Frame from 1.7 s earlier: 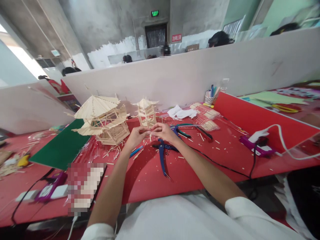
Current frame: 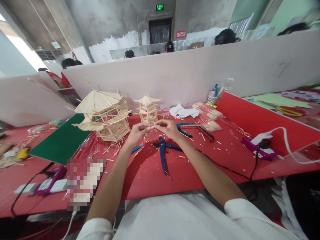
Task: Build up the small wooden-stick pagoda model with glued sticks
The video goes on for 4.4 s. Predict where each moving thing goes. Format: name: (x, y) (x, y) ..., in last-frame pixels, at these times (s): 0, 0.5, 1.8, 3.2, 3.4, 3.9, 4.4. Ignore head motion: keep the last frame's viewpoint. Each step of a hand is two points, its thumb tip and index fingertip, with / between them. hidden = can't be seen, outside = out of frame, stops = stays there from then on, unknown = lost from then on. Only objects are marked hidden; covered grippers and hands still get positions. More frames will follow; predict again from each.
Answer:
blue-handled cutting pliers: (163, 145) (163, 145) (163, 145) (148, 127) stops
small wooden stick: (151, 126) (152, 127) (147, 127) (140, 122) stops
left hand: (152, 129)/(152, 127) (151, 129)/(152, 126) (149, 127)/(149, 128) (141, 121)/(140, 121) stops
right hand: (154, 126)/(154, 126) (155, 127)/(154, 126) (154, 133)/(159, 130) (150, 130)/(148, 131) stops

